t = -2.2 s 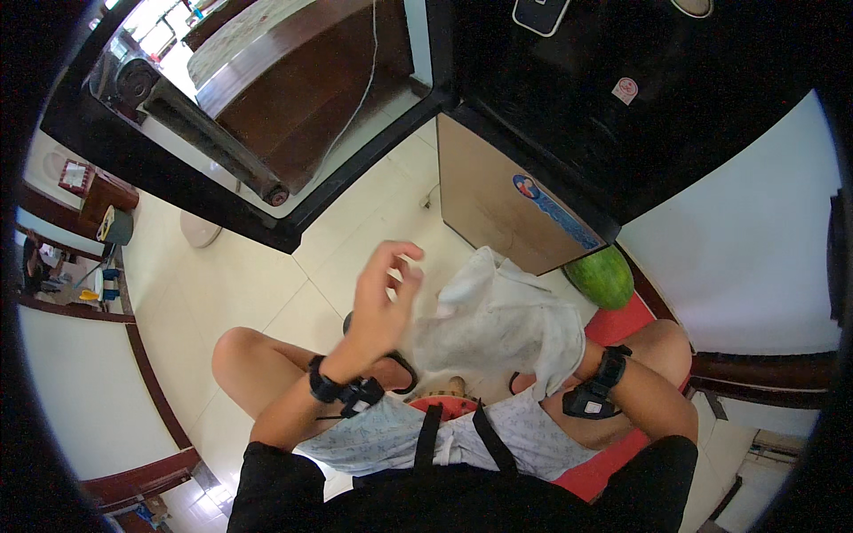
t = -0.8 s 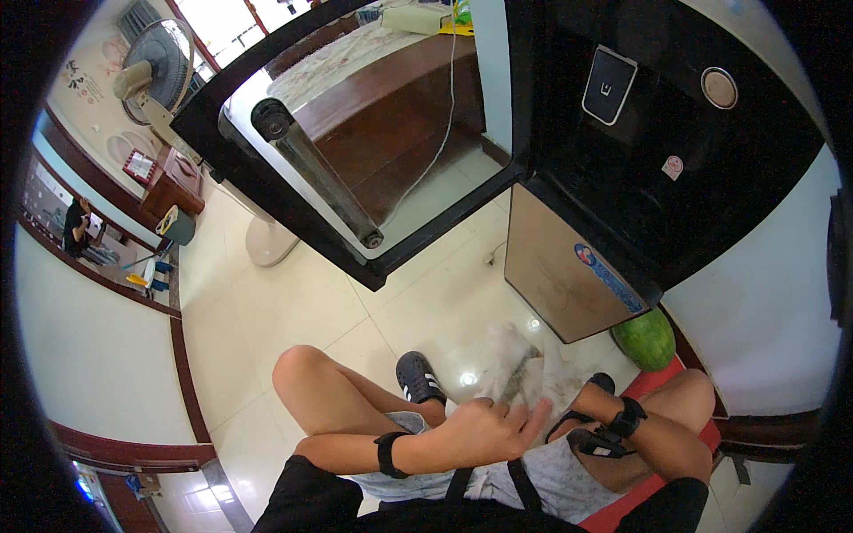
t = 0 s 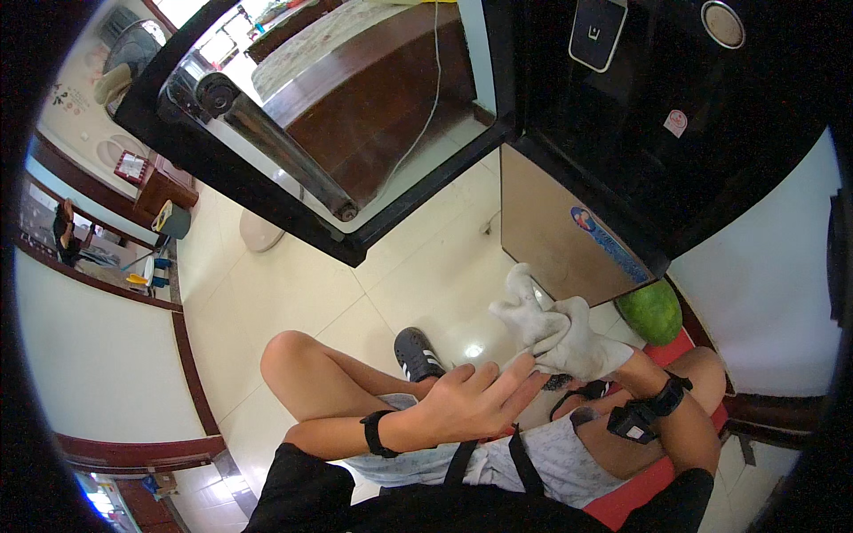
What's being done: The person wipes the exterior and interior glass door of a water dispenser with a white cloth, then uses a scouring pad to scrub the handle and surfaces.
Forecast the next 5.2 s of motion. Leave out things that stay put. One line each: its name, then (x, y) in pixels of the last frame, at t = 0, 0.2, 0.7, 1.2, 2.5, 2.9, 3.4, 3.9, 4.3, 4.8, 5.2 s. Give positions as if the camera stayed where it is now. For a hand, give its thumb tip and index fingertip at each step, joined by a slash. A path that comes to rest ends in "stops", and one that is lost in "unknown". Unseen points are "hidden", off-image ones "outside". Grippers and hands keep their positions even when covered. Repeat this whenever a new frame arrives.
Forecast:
white cloth: (560, 333) (556, 340) (540, 338) (539, 327) (543, 265) (518, 194) (443, 105) (332, 165) (355, 219) (458, 130) (331, 177)
steel wool scouring pad: (557, 382) (555, 401) (543, 408) (546, 421) (212, 262) (252, 214) (286, 204) (284, 200) (283, 197) (280, 192) (275, 192)
black-framed glass dispenser door: (333, 100) (333, 100) (333, 100) (333, 100) (333, 100) (334, 78) (336, 89) (340, 82) (342, 67) (337, 67) (328, 79)
left hand: (513, 393)/(535, 373) (526, 408)/(538, 383) (500, 410)/(510, 393) (497, 420)/(511, 406) (206, 273)/(219, 241) (253, 213)/(270, 182) (282, 227)/(302, 200) (285, 224)/(313, 190) (281, 217)/(310, 182) (275, 214)/(296, 191) (275, 237)/(298, 201)
right hand: (532, 379)/(535, 312) (534, 393)/(529, 328) (529, 389)/(517, 341) (549, 332)/(546, 295) (531, 287)/(517, 264) (472, 226)/(472, 196) (390, 181)/(401, 129) (297, 215)/(288, 138) (335, 281)/(322, 213) (402, 190)/(434, 122) (294, 260)/(270, 149)

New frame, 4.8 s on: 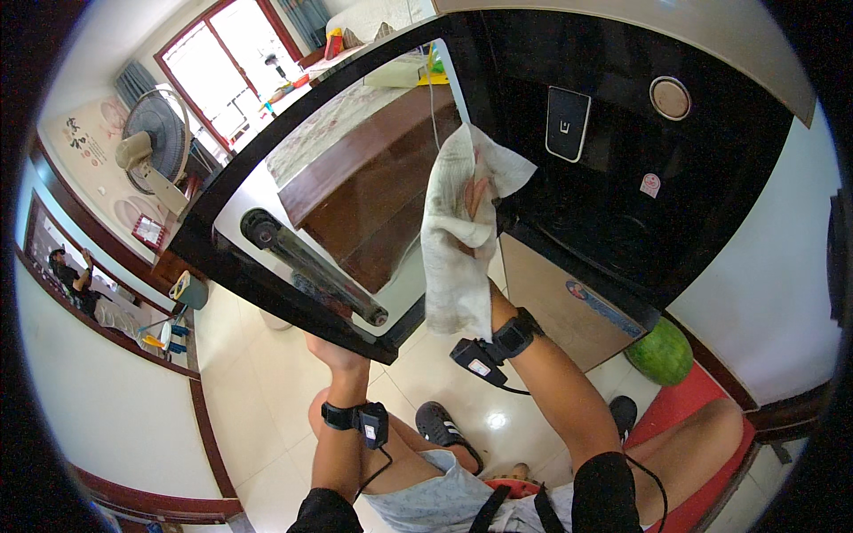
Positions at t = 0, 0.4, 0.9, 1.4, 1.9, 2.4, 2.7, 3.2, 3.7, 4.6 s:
white cloth: (460, 227) (357, 279) (441, 311) (397, 298) (422, 345) (468, 289) (427, 333) (451, 385) (509, 414) (654, 430)
steel wool scouring pad: (309, 285) (304, 285) (298, 284) (309, 300) (305, 296) (307, 297) (308, 296) (314, 303) (324, 295) (559, 308)
black-framed glass dispenser door: (353, 180) (345, 186) (350, 181) (344, 195) (348, 195) (339, 200) (340, 202) (341, 206) (345, 210) (589, 189)
left hand: (305, 304)/(323, 284) (305, 323)/(323, 291) (301, 305)/(313, 282) (304, 317)/(322, 291) (298, 306)/(314, 282) (297, 311)/(313, 282) (303, 309)/(316, 282) (304, 312)/(322, 287) (314, 318)/(349, 293) (554, 325)/(570, 294)
right hand: (416, 283)/(438, 220) (329, 347)/(305, 256) (378, 337)/(404, 256) (369, 330)/(358, 259) (403, 365)/(389, 307) (466, 324)/(472, 295) (407, 339)/(401, 290) (428, 388)/(409, 361) (487, 439)/(469, 423) (652, 446)/(652, 423)

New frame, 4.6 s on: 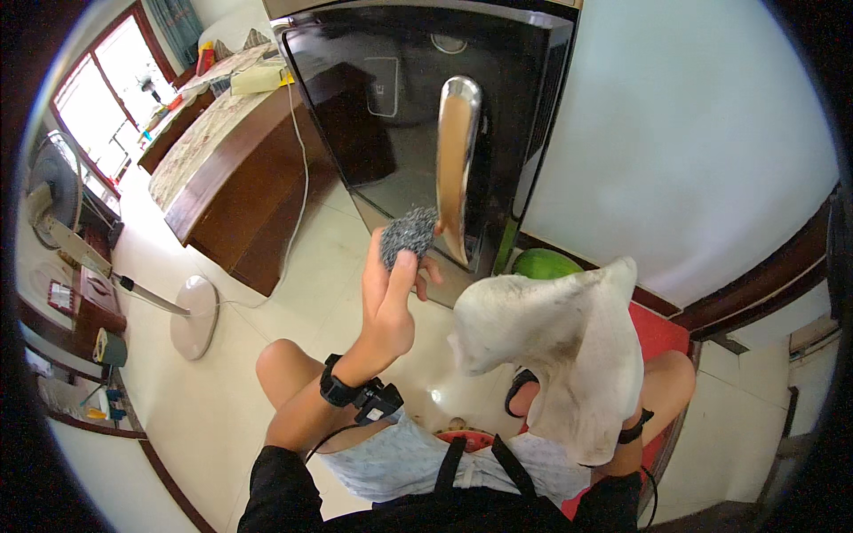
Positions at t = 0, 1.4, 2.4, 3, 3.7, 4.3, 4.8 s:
white cloth: (566, 344) (443, 114) (407, 194) (413, 164) (426, 241) (583, 200) (542, 257)
steel wool scouring pad: (408, 236) (283, 167) (252, 174) (268, 176) (336, 182) (465, 263) (489, 315)
black-framed glass dispenser door: (420, 133) (437, 109) stops
left hand: (404, 248)/(419, 224) (276, 171)/(300, 167) (245, 181)/(272, 178) (259, 182)/(283, 175) (324, 191)/(341, 186) (449, 257)/(463, 252) (474, 321)/(491, 305)
right hand: (569, 358)/(562, 339) (385, 140)/(395, 113) (404, 210)/(364, 182) (406, 174)/(385, 131) (455, 250)/(422, 207) (605, 176)/(637, 143) (568, 288)/(567, 272)

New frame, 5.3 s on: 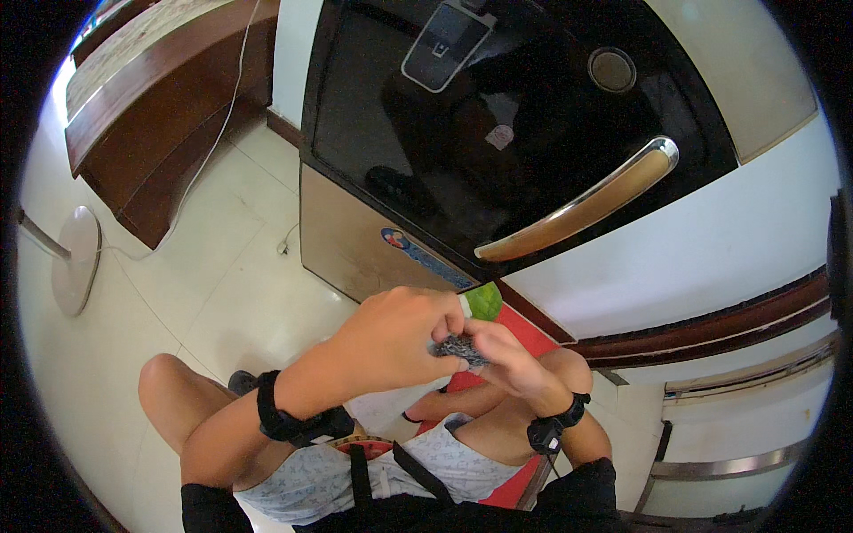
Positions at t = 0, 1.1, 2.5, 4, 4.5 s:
white cloth: (386, 406) (518, 188) (495, 196) (470, 193) (559, 186)
steel wool scouring pad: (460, 350) (528, 304) (540, 285) (529, 299) (524, 301)
left hand: (465, 367)/(453, 327) (512, 206)/(523, 166) (495, 212)/(481, 195) (440, 220)/(435, 198) (510, 195)/(531, 163)
right hand: (470, 343)/(440, 326) (516, 289)/(506, 282) (538, 254)/(537, 266) (522, 267)/(527, 276) (518, 268)/(529, 277)

